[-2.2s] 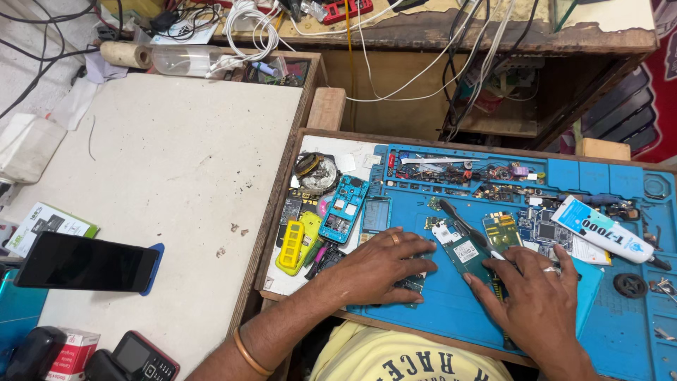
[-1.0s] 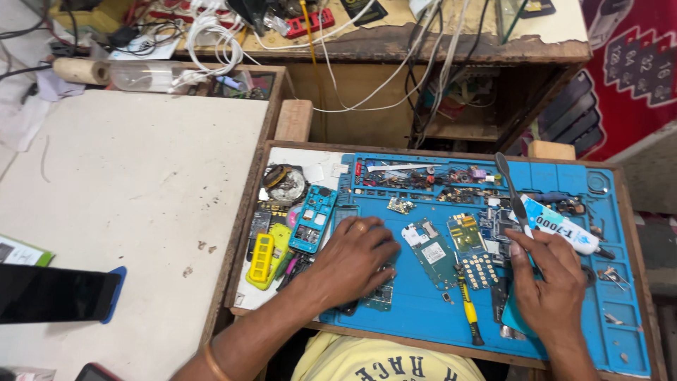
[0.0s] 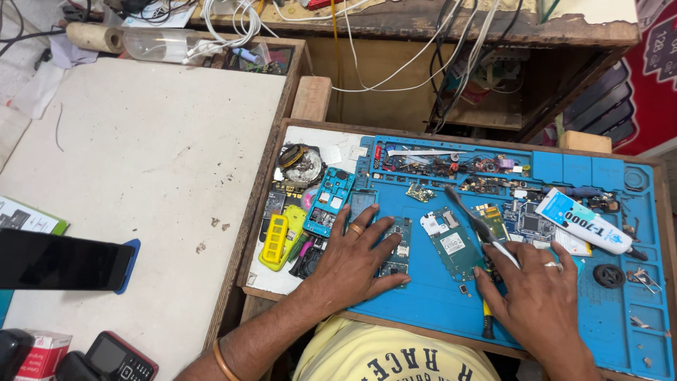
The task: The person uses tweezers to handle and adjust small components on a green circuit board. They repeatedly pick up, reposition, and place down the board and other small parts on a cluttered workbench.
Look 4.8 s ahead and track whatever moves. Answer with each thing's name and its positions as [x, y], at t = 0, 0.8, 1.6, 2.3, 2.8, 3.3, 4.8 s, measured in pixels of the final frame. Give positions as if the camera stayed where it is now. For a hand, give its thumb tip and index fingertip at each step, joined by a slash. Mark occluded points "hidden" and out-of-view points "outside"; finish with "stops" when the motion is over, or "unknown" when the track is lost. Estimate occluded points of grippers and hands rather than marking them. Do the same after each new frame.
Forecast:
black and white toothbrush: [482, 231] [461, 238] [436, 246] [536, 205] [622, 217] [570, 209] [511, 214]
green circuit board with white label: [452, 244] [433, 250] [432, 256] [419, 255] stops
blue keypad circuit board: [491, 228] [491, 228] [491, 228] [491, 228] [491, 228] [491, 228] [486, 243]
left hand: [407, 283]/[394, 239] [409, 287]/[394, 234] [408, 300]/[398, 244] [406, 300]/[397, 255] [328, 203]/[317, 183] [299, 184]/[292, 173] [295, 177]/[287, 157]
right hand: [480, 274]/[490, 250] [444, 285]/[468, 270] [429, 295]/[446, 275] [518, 253]/[525, 241] [595, 256]/[594, 245] [566, 256]/[558, 244] [485, 260]/[505, 226]

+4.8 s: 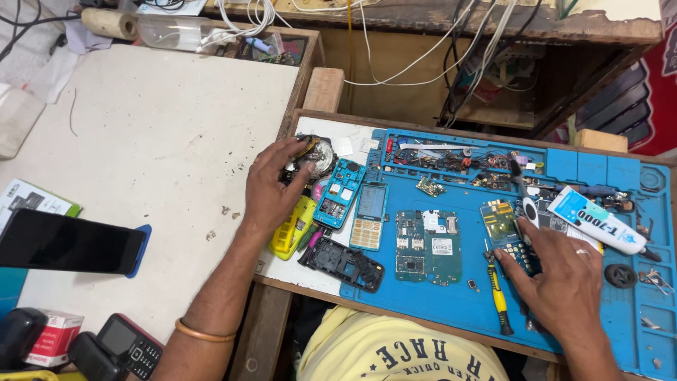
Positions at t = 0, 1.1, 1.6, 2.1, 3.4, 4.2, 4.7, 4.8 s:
black and white toothbrush: [530, 210] [496, 214] [489, 191] hidden [521, 207] [541, 239] [486, 231] [475, 243]
blue keypad circuit board: [506, 237] [456, 233] [456, 233] [456, 233] [456, 233] [479, 281] [450, 266] [455, 271]
black phone housing: [343, 264] [372, 235] [358, 214] hidden [365, 254] stops
left hand: [311, 166]/[303, 145] [356, 248]/[385, 233] [368, 195]/[376, 175] outside [434, 201]/[441, 163] [468, 301]/[468, 244] [431, 234]/[431, 216] [438, 238]/[438, 222]
right hand: [501, 255]/[523, 221] [486, 258]/[502, 231] [482, 225]/[494, 207] [492, 179]/[501, 166] [523, 226]/[520, 213] [543, 273]/[534, 259] [483, 281]/[486, 250] [474, 283]/[478, 259]

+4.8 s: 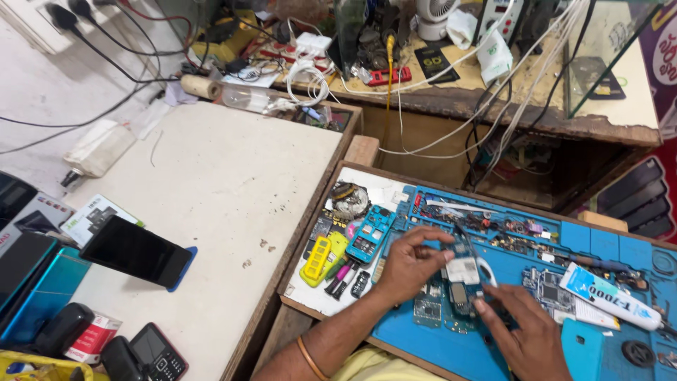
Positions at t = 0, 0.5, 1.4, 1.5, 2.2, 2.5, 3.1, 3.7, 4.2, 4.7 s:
black and white toothbrush: [483, 270] [520, 272] [486, 276] [489, 272] [466, 277] [459, 295] [460, 293] [488, 277] [499, 286] [496, 283]
blue keypad circuit board: [463, 277] [500, 276] [463, 275] [458, 279] [432, 266] [431, 266] [435, 271] [443, 273] stops
left hand: [450, 256]/[451, 242] [460, 288]/[460, 256] [470, 286]/[467, 247] [449, 265]/[460, 246] [422, 245]/[450, 245] [430, 249]/[447, 246] [442, 257]/[451, 254] [437, 258]/[459, 249] [418, 242]/[461, 247] [422, 243]/[466, 251]
right hand: [482, 306]/[486, 286] [513, 297]/[520, 296] [471, 315]/[487, 297] [477, 308]/[488, 293] [487, 310]/[480, 291] [467, 319]/[466, 300] [464, 313]/[464, 294] [496, 301]/[499, 276] [502, 305]/[506, 278] [500, 306]/[504, 278]

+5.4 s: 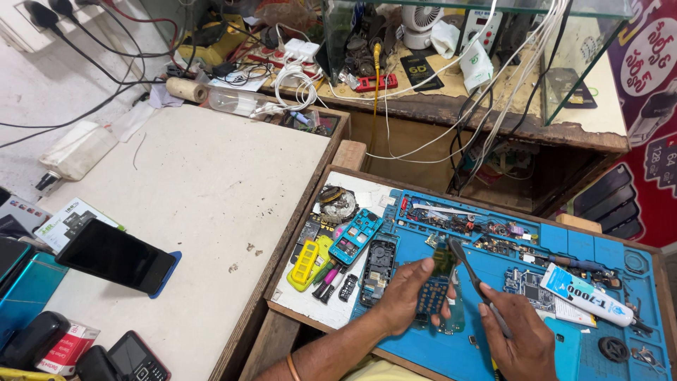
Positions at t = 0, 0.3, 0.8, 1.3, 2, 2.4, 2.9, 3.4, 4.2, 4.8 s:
black and white toothbrush: [479, 288] [478, 280] [486, 277] [455, 296] [452, 316] [437, 318] [471, 295] [473, 290] [485, 280] [495, 279]
blue keypad circuit board: [436, 284] [436, 276] [425, 269] [413, 258] [411, 261] [411, 262] [419, 265] [439, 279] [448, 274] [442, 270]
left hand: [425, 262]/[451, 274] [425, 259]/[448, 268] [406, 244]/[446, 249] [392, 242]/[430, 242] [390, 239]/[432, 246] [390, 237]/[432, 245] [402, 242]/[440, 251] [446, 284]/[439, 264] [449, 282]/[451, 278] [436, 267]/[447, 263]
right hand: [483, 310]/[487, 285] [483, 304]/[485, 281] [491, 302]/[495, 278] [463, 320]/[461, 296] [459, 329]/[452, 308] [453, 334]/[445, 309] [481, 319]/[481, 296] [461, 327]/[469, 307] [475, 313]/[479, 304] [483, 307]/[486, 294]

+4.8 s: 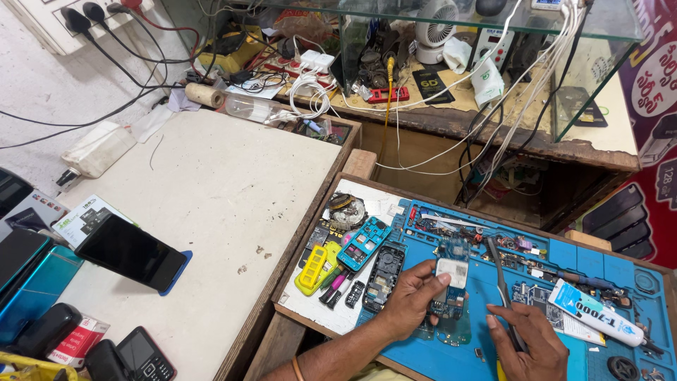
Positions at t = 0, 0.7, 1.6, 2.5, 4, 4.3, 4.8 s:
black and white toothbrush: [504, 292] [509, 293] [506, 298] [505, 294] [489, 303] [486, 296] [478, 300]
blue keypad circuit board: [451, 280] [442, 255] [469, 294] [482, 319] [427, 279] [435, 291] [432, 295]
left hand: [445, 277]/[456, 274] [447, 279]/[447, 258] [453, 316]/[468, 277] [464, 332]/[483, 293] [418, 263]/[438, 237] [426, 265]/[455, 252] [426, 268]/[457, 257]
right hand: [490, 320]/[494, 307] [509, 318]/[522, 289] [509, 315]/[513, 293] [502, 332]/[504, 321] [492, 323]/[494, 296] [494, 317]/[492, 292] [485, 321]/[485, 296]

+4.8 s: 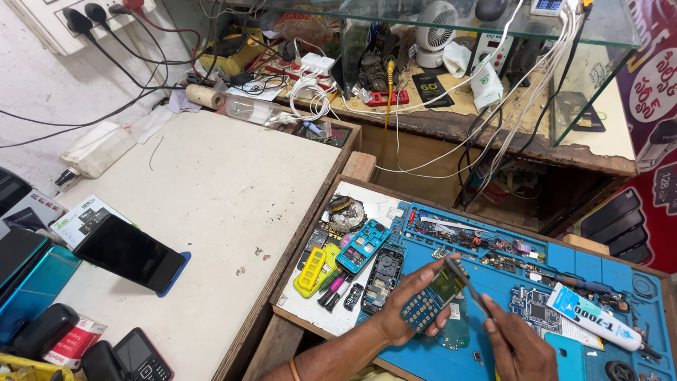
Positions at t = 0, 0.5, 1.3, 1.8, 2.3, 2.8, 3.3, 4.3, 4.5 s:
black and white toothbrush: [479, 302] [488, 299] [490, 300] [493, 300] [492, 295] [491, 299] [492, 300] [485, 297] [485, 297]
blue keypad circuit board: [434, 296] [428, 287] [426, 283] [423, 277] [438, 282] [442, 282] [457, 289] [441, 277] [447, 278]
left hand: [428, 269]/[459, 258] [420, 263]/[452, 252] [417, 261]/[446, 250] [412, 257]/[437, 255] [447, 287]/[449, 260] [457, 298]/[447, 259] [461, 310]/[464, 272] [441, 279]/[441, 257] [447, 286]/[446, 260]
right hand: [487, 323]/[487, 298] [499, 320]/[497, 295] [503, 323]/[502, 301] [504, 320]/[506, 300] [506, 317]/[506, 298] [499, 322]/[501, 298] [498, 323]/[500, 301] stops

